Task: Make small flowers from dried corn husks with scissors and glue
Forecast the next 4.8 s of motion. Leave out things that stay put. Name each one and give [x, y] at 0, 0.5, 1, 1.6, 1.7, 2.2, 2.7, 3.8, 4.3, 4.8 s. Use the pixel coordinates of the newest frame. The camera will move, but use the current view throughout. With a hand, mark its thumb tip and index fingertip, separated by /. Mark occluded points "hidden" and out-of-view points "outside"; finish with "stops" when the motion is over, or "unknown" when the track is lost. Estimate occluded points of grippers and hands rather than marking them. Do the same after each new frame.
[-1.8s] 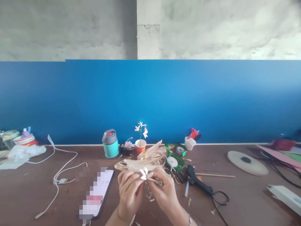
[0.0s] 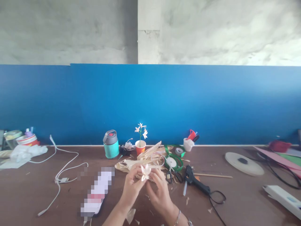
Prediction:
right hand: [149, 181]/[144, 177] [148, 177]/[145, 180] [149, 178]/[146, 179] [147, 176]/[148, 182] [147, 176]/[148, 181] [151, 176]/[150, 177] [152, 176]/[150, 180] [153, 178]/[150, 182] [153, 175]/[151, 178] [150, 173]/[151, 181]

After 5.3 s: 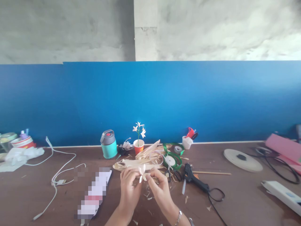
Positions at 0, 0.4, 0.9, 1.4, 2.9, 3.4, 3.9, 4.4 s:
small corn husk flower: [143, 174] [142, 173] [143, 175] [143, 175] [135, 170] [140, 173] [137, 170] [135, 169]
left hand: [143, 175]/[143, 179] [142, 175]/[143, 179] [143, 175]/[143, 181] [143, 175]/[143, 181] [133, 171]/[135, 175] [140, 173]/[140, 181] [135, 170]/[136, 177] [135, 171]/[137, 175]
right hand: [147, 174]/[149, 184] [147, 174]/[149, 184] [149, 165]/[149, 171] [144, 169]/[144, 169] [139, 169]/[142, 174] [141, 170]/[147, 174] [143, 167]/[149, 174] [140, 173]/[140, 175]

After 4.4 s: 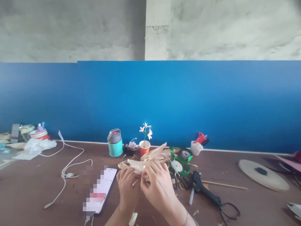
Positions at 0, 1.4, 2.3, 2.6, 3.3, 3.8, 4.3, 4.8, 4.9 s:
small corn husk flower: [141, 171] [143, 173] [145, 171] [144, 171] [144, 173] [144, 174] [148, 179] [149, 181] [149, 181]
left hand: [140, 173]/[142, 178] [146, 175]/[144, 180] [145, 172]/[145, 174] [145, 172]/[144, 177] [145, 174]/[144, 176] [147, 175]/[144, 179] [150, 180]/[148, 185] stops
right hand: [146, 176]/[145, 179] [148, 180]/[144, 172] [149, 177]/[144, 171] [150, 177]/[145, 172] [146, 174]/[151, 178] [147, 176]/[151, 179] [149, 173]/[154, 178] [150, 173]/[153, 179] [151, 175]/[152, 179]

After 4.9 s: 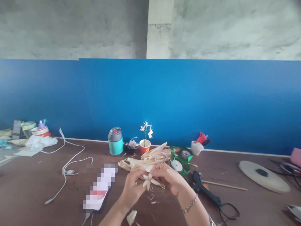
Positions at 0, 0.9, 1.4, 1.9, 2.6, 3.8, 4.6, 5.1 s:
small corn husk flower: [149, 180] [146, 175] [142, 169] [143, 167] [145, 163] [143, 165] stops
left hand: [150, 180]/[149, 183] [150, 178]/[147, 182] [145, 171]/[143, 173] [145, 170]/[143, 170] [140, 166]/[141, 165] [140, 165]/[140, 168] stops
right hand: [151, 173]/[152, 178] [153, 172]/[148, 170] [152, 170]/[146, 161] [145, 173]/[144, 175] [151, 163]/[149, 166] [146, 167]/[146, 169] [148, 169]/[146, 171] [146, 169]/[146, 174]

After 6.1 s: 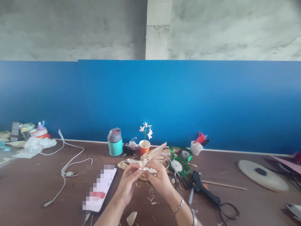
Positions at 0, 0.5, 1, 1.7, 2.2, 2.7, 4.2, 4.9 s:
black-handled scissors: [178, 180] [178, 180] [178, 180] [178, 180] [178, 180] [175, 180] [157, 187] [156, 189]
right hand: [145, 171]/[144, 174] [148, 166]/[148, 170] [143, 170]/[144, 172] [148, 164]/[150, 169] [151, 159]/[151, 166] [181, 174]/[180, 174] [156, 191]/[155, 184] [153, 198]/[150, 188]

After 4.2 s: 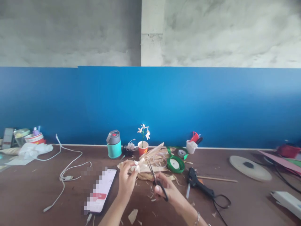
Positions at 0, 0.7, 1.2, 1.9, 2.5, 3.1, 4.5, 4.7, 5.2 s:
black-handled scissors: [156, 181] [156, 183] [155, 183] [156, 183] [156, 183] [156, 183] [158, 185] [159, 187] [159, 189]
right hand: [155, 187]/[155, 181] [153, 193]/[150, 185] [152, 191]/[150, 185] [152, 191]/[149, 185] [152, 191]/[149, 186] [151, 194]/[149, 185] [156, 194]/[153, 189] [158, 196]/[154, 191] [157, 199]/[154, 193]

